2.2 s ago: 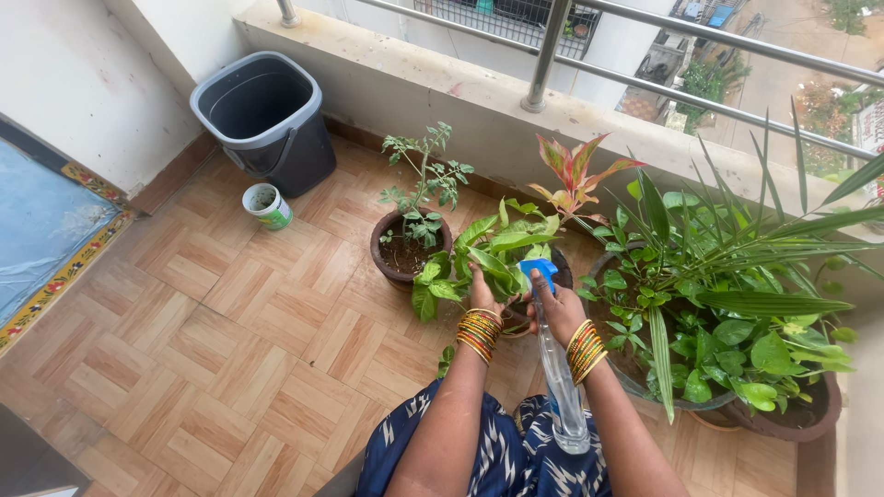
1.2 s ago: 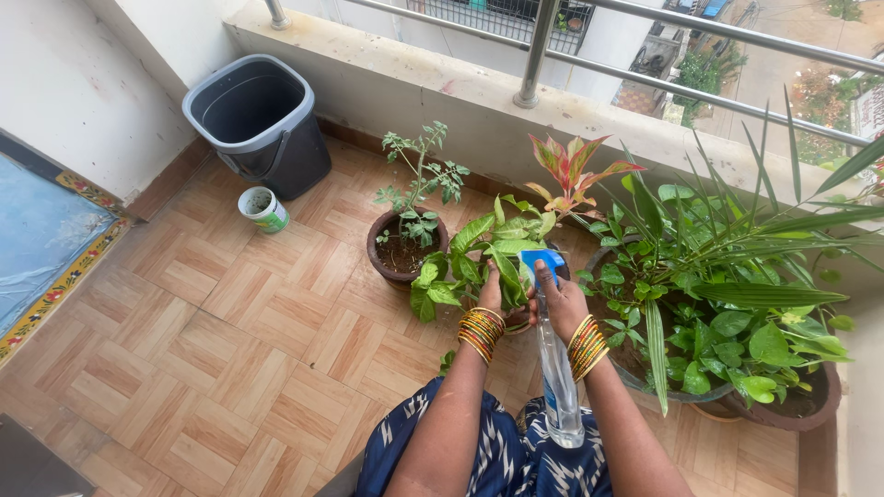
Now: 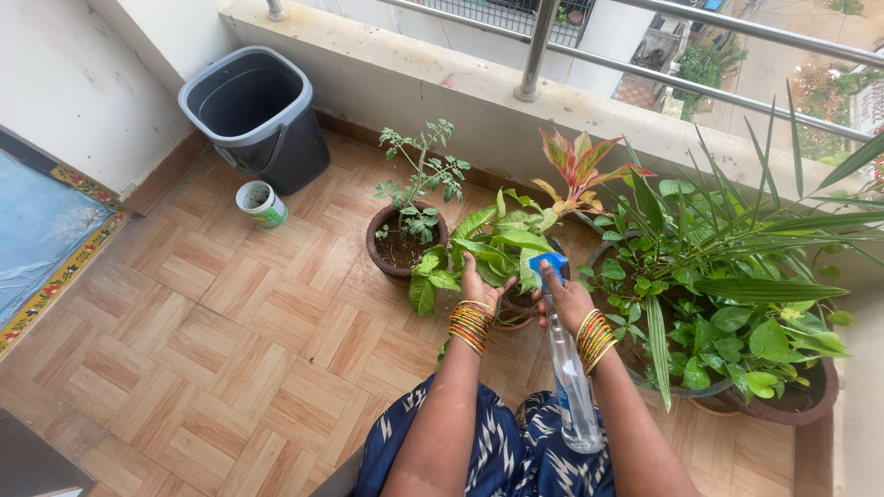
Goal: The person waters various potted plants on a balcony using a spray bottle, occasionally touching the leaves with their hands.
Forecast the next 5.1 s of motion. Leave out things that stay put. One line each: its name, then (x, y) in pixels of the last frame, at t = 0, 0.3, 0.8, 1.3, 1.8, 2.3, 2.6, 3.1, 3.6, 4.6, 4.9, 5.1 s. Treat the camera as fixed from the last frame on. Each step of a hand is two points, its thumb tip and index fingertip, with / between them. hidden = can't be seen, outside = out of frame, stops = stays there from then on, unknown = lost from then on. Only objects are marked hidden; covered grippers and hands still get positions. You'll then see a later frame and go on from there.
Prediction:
clear spray bottle with blue trigger: (568, 367) (570, 365) (566, 369) (561, 361) (540, 346) (525, 338) (531, 337) (567, 349) (595, 355) (572, 375) (582, 363) (583, 361)
left hand: (463, 253)/(487, 253) (474, 249)/(489, 249) (493, 252)/(513, 249) (490, 250)/(503, 263) (365, 315)/(401, 316) (379, 303)/(412, 305) (426, 277)/(456, 284) (514, 260)/(510, 278) (557, 291)/(550, 282) (561, 291)/(556, 305) (559, 288)/(550, 284) (560, 288)/(550, 280)
right hand: (546, 264)/(538, 301) (547, 265)/(539, 299) (538, 268)/(533, 301) (548, 262)/(537, 293) (536, 252)/(524, 279) (518, 254)/(503, 276) (532, 250)/(514, 272) (569, 251)/(548, 276) (596, 259)/(575, 287) (550, 276)/(544, 308) (569, 264)/(558, 293) (585, 257)/(570, 291)

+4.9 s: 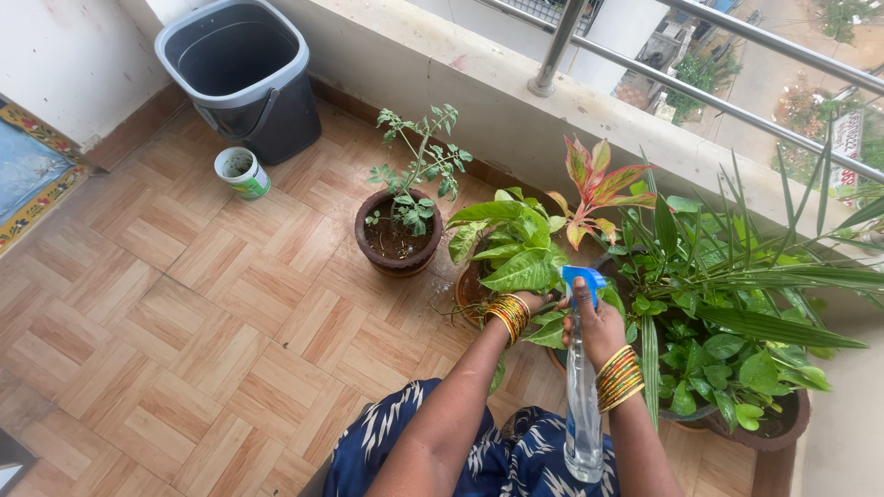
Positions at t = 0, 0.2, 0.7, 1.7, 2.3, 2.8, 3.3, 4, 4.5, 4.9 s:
clear spray bottle with blue trigger: (583, 387) (584, 383) (587, 370) (591, 380) (582, 383) (581, 381) (584, 373) (575, 374) (579, 368) (572, 360)
left hand: (555, 295)/(545, 290) (556, 296)/(545, 285) (538, 300)/(535, 280) (537, 267)/(563, 286) (540, 271)/(563, 291) (561, 297)/(574, 306) (543, 297)/(540, 287) (506, 261)/(508, 263) (479, 252)/(488, 259) (451, 276)/(436, 275)
right hand: (581, 281)/(563, 309) (597, 276)/(575, 308) (616, 269)/(588, 299) (604, 273)/(585, 305) (589, 277)/(572, 308) (590, 277)/(572, 307) (605, 270)/(582, 300) (576, 271)/(554, 296) (585, 265)/(564, 293) (593, 263)/(566, 287)

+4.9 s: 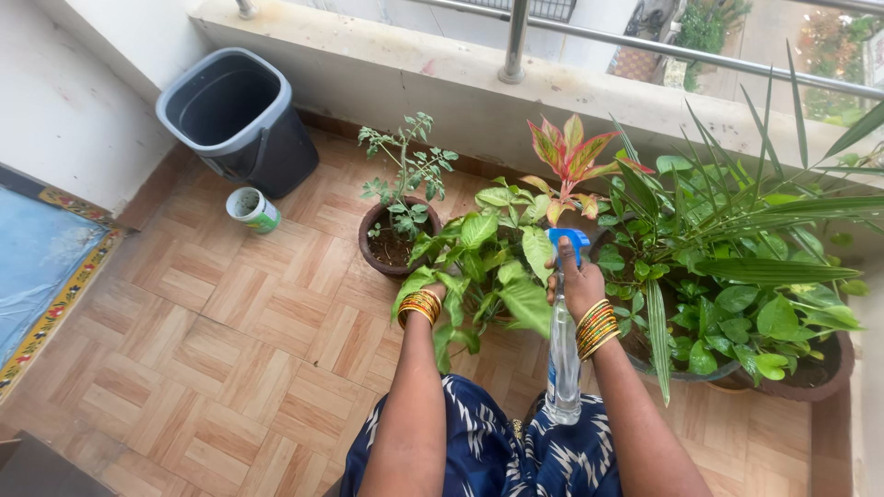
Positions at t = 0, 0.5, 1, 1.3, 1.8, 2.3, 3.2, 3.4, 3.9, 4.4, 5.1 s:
clear spray bottle with blue trigger: (564, 341) (532, 324) (512, 320) (481, 330) (449, 310) (431, 335) (442, 346) (455, 338) (464, 338) (435, 319) (438, 333)
left hand: (449, 277)/(436, 278) (564, 326)/(548, 246) (527, 270)/(519, 243) (475, 234)/(486, 247) (431, 211)/(446, 235) (416, 239)/(430, 258) (488, 252)/(486, 275) (498, 250)/(494, 269) (496, 247)/(493, 272) (465, 229)/(466, 252) (486, 254)/(479, 271)
right hand: (567, 242)/(549, 270) (548, 261)/(543, 251) (563, 265)/(563, 227) (584, 243)/(556, 250) (569, 244)/(545, 254) (554, 251)/(541, 263) (537, 249)/(537, 251) (533, 245)/(541, 247) (518, 260)/(525, 251) (518, 261)/(523, 254) (508, 286)/(515, 310)

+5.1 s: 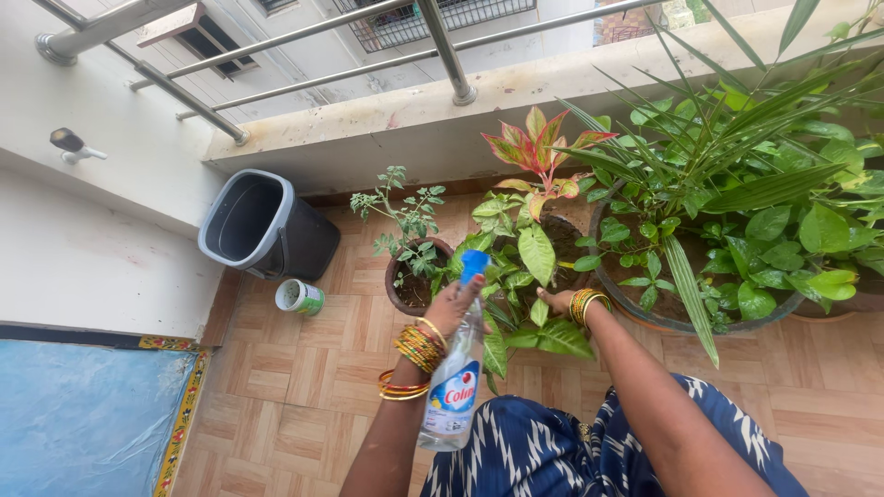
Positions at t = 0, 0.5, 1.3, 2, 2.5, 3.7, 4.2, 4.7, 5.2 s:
clear spray bottle with blue trigger: (459, 366) (478, 402) (487, 409) (477, 404) (429, 390) (439, 399) (447, 398) (449, 393) (461, 368)
left hand: (473, 279)/(481, 293) (515, 319)/(514, 329) (515, 319)/(517, 330) (495, 307)/(497, 326) (433, 295)/(445, 309) (470, 311)/(471, 327) (476, 309)/(476, 324) (461, 297)/(466, 317) (475, 271)/(480, 291)
right hand: (533, 289)/(553, 309) (538, 267)/(527, 283) (550, 258)/(533, 268) (544, 259)/(531, 270) (517, 282)/(527, 286) (499, 278)/(501, 260) (497, 277)/(496, 260) (497, 283)/(492, 264) (504, 257)/(505, 274)

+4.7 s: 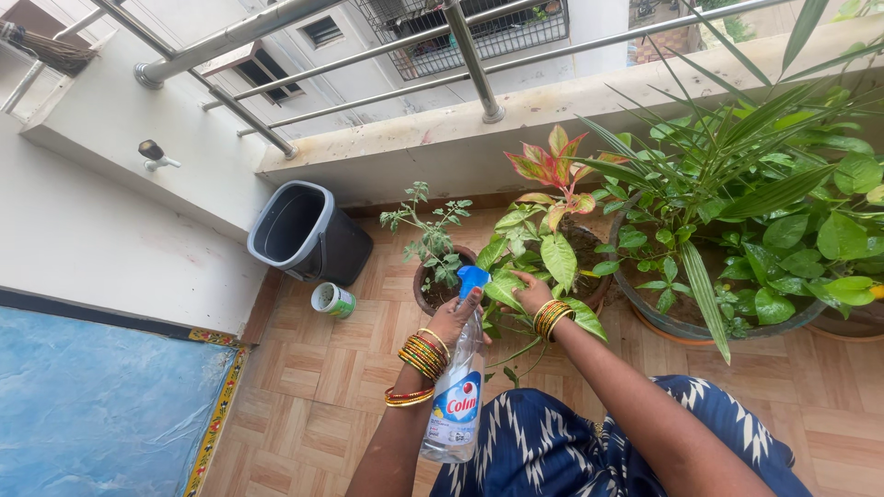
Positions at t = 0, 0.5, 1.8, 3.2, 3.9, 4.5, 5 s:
clear spray bottle with blue trigger: (460, 378) (473, 356) (474, 344) (488, 316) (508, 291) (514, 302) (527, 294)
left hand: (475, 290)/(479, 311) (488, 266)/(493, 288) (492, 254)/(496, 280) (492, 222)/(498, 238) (516, 203)/(521, 218) (533, 212)/(529, 229) (538, 202)/(538, 220)
right hand: (512, 289)/(508, 271) (520, 265)/(520, 281) (543, 237)/(542, 234) (562, 241)/(562, 254) (560, 250)/(560, 257) (556, 257)/(557, 256) (554, 260)/(554, 254)

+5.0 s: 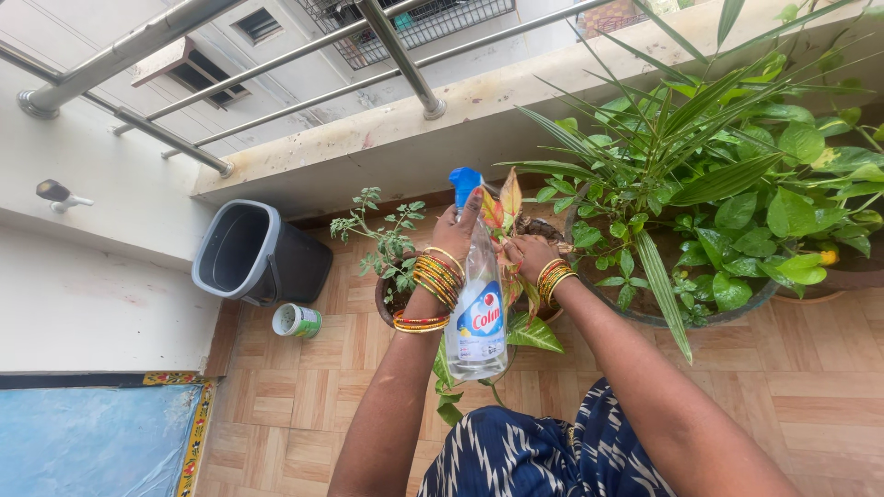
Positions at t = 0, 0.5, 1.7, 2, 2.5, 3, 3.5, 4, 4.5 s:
clear spray bottle with blue trigger: (478, 293) (463, 335) (470, 354) (474, 349) (478, 348) (483, 349) (481, 327) (506, 307) (540, 284)
left hand: (476, 196)/(480, 212) (483, 247)/(487, 257) (487, 257)/(493, 267) (494, 249)/(502, 265) (504, 258)/(512, 266) (503, 249)/(512, 263) (470, 249)/(469, 248) (476, 260)/(460, 246) (461, 253)/(491, 231)
right hand: (507, 249)/(508, 241) (515, 232)/(512, 244) (532, 218)/(516, 235) (531, 217)/(516, 233) (531, 218)/(524, 231) (529, 218)/(518, 233) (532, 216)/(521, 207) (492, 287)/(487, 238) (525, 202)/(515, 216)

